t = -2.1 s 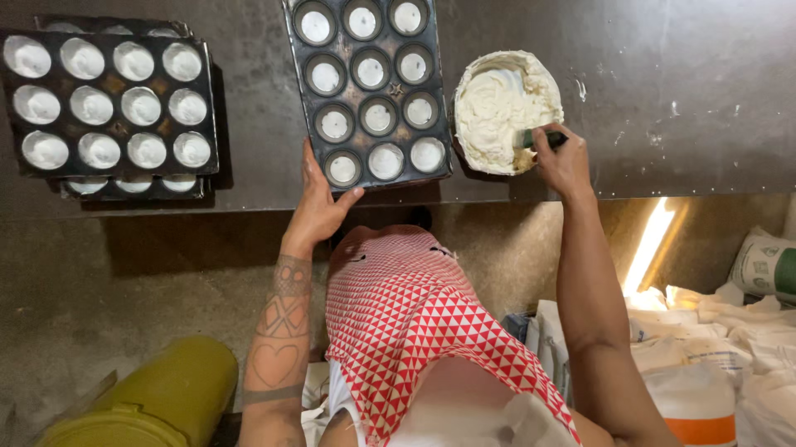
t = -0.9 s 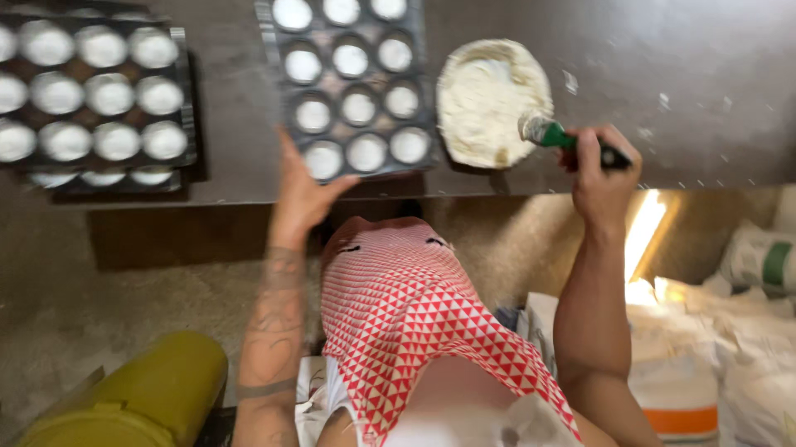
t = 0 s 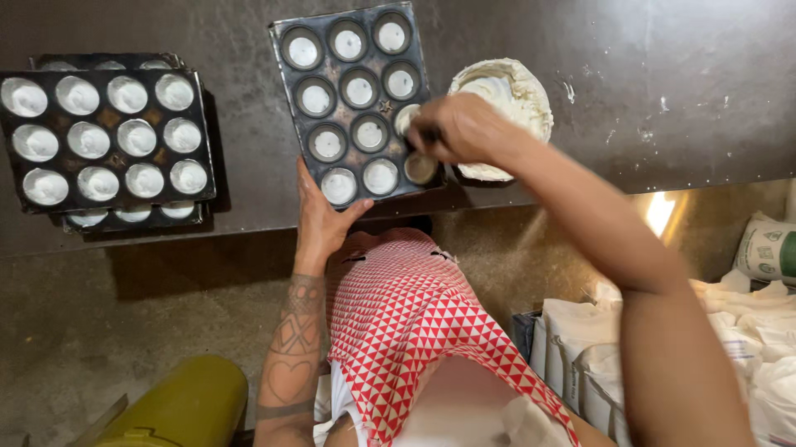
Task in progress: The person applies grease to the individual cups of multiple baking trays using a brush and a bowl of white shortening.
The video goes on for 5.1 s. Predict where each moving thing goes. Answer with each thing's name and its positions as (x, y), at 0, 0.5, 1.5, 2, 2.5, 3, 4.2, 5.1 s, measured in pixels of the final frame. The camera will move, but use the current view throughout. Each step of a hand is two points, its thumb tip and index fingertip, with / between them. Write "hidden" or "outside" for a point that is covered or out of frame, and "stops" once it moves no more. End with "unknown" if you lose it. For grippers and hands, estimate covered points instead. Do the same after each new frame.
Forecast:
green-handled pastry brush: (423, 130) (549, 155) (424, 127) (528, 148) (332, 148) (534, 141) (537, 130) (381, 58)
right hand: (418, 135)/(421, 130) (565, 150)/(552, 152) (468, 126)/(435, 123) (528, 139)/(525, 145) (339, 170)/(335, 155) (552, 140)/(540, 138) (557, 124)/(544, 123) (376, 35)/(373, 50)

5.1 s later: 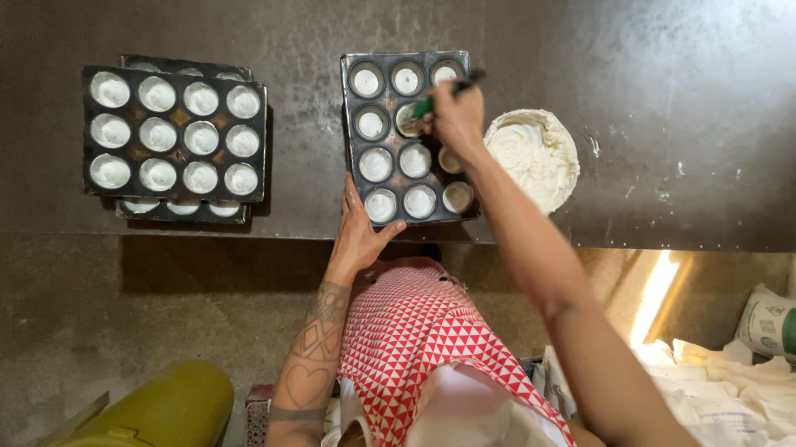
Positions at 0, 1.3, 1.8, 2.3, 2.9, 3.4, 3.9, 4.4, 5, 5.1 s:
green-handled pastry brush: (435, 102) (396, 110) (550, 192) (475, 97) (574, 174) (500, 126) (441, 71) (563, 188) (398, 95) (379, 82)
right hand: (435, 82)/(429, 94) (412, 89)/(395, 99) (564, 179)/(557, 187) (481, 121)/(477, 106) (592, 168)/(580, 161) (507, 155)/(505, 131) (470, 51)/(450, 58) (562, 182)/(562, 184) (419, 117)/(398, 101) (381, 93)/(378, 82)

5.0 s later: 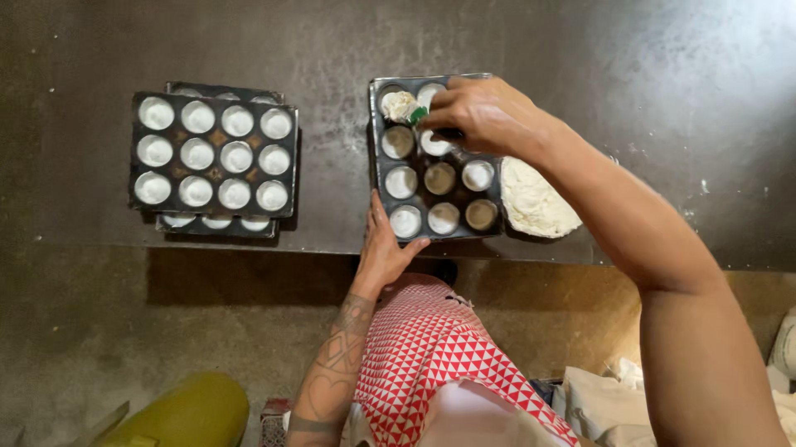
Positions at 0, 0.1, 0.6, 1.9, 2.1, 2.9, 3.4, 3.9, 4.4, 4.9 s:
green-handled pastry brush: (422, 118) (402, 106) (503, 175) (559, 167) (474, 126) (503, 183) (501, 195) (564, 192) (548, 225) (562, 273)
dark twelve-cup muffin tray: (435, 158) (437, 158) (437, 157) (430, 152) (436, 155) (435, 155) (432, 157) (422, 148) (214, 156) (215, 154)
left hand: (427, 241)/(370, 190) (428, 241)/(371, 191) (426, 241)/(374, 190) (426, 238)/(373, 187) (428, 237)/(374, 187) (427, 240)/(370, 188) (409, 223)/(377, 207) (361, 221)/(353, 200) (142, 242)/(141, 226) (146, 232)/(145, 222)
right hand: (441, 139)/(422, 124) (404, 115)/(401, 106) (536, 185)/(513, 168) (569, 185)/(571, 168) (489, 158)/(479, 134) (545, 190)/(520, 182) (531, 197)/(503, 192) (608, 215)/(579, 192) (588, 253)/(567, 230) (600, 297)/(579, 275)

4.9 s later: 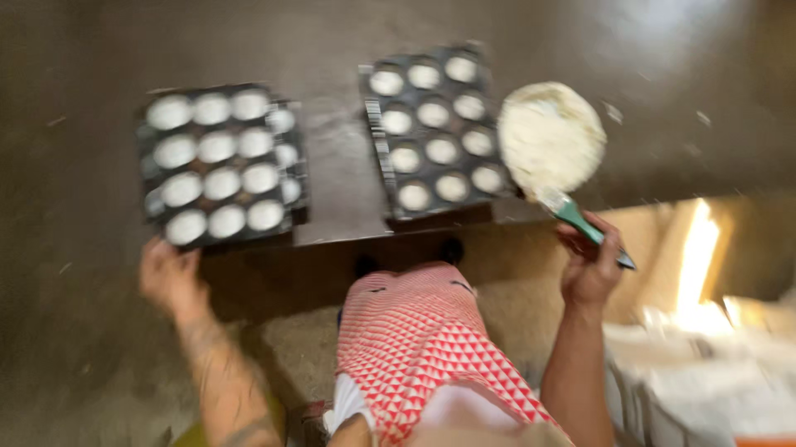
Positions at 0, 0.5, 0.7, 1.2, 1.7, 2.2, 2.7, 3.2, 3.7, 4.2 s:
green-handled pastry brush: (577, 220) (616, 203) (659, 153) (615, 169) (509, 168) (644, 234) (647, 172) (591, 159) (501, 130) (595, 146)
left hand: (165, 248)/(162, 240) (431, 223)/(384, 183) (451, 210)/(381, 173) (451, 214)/(388, 174) (449, 209)/(383, 170) (506, 172)/(490, 138) (442, 192)/(439, 184) (360, 308)/(305, 297) (446, 210)/(379, 168) (442, 215)/(382, 171)
right hand: (618, 235)/(594, 219) (636, 195)/(622, 197) (669, 150)/(657, 153) (627, 163)/(628, 152) (526, 148)/(510, 163) (675, 242)/(654, 234) (657, 168)/(644, 168) (596, 170)/(592, 158) (510, 110)/(494, 122) (593, 142)/(588, 147)

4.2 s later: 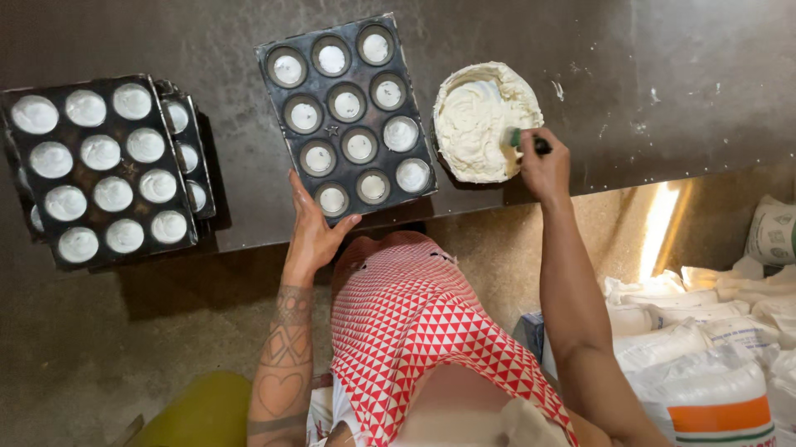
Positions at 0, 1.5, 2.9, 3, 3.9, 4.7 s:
green-handled pastry brush: (525, 140) (436, 188) (343, 221) (340, 217) (513, 162) (422, 140)
right hand: (522, 136)/(519, 140) (458, 201)/(446, 185) (380, 236)/(353, 232) (342, 234)/(341, 222) (520, 161)/(516, 159) (461, 143)/(437, 137)

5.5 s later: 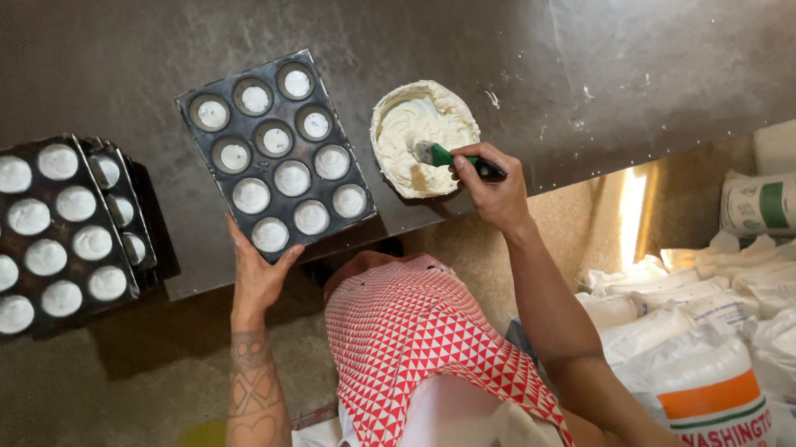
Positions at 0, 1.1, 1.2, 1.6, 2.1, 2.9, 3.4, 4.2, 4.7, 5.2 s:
green-handled pastry brush: (451, 159) (434, 136) (454, 154) (410, 154) (273, 141) (442, 137) (221, 156) (440, 142) (299, 58) (436, 153)
right hand: (459, 158)/(453, 156) (466, 142)/(450, 137) (469, 144)/(459, 148) (417, 154)/(416, 148) (291, 162)/(278, 150) (449, 131)/(445, 133) (219, 168)/(220, 155) (446, 135)/(442, 141) (288, 38)/(301, 52) (442, 138)/(438, 145)

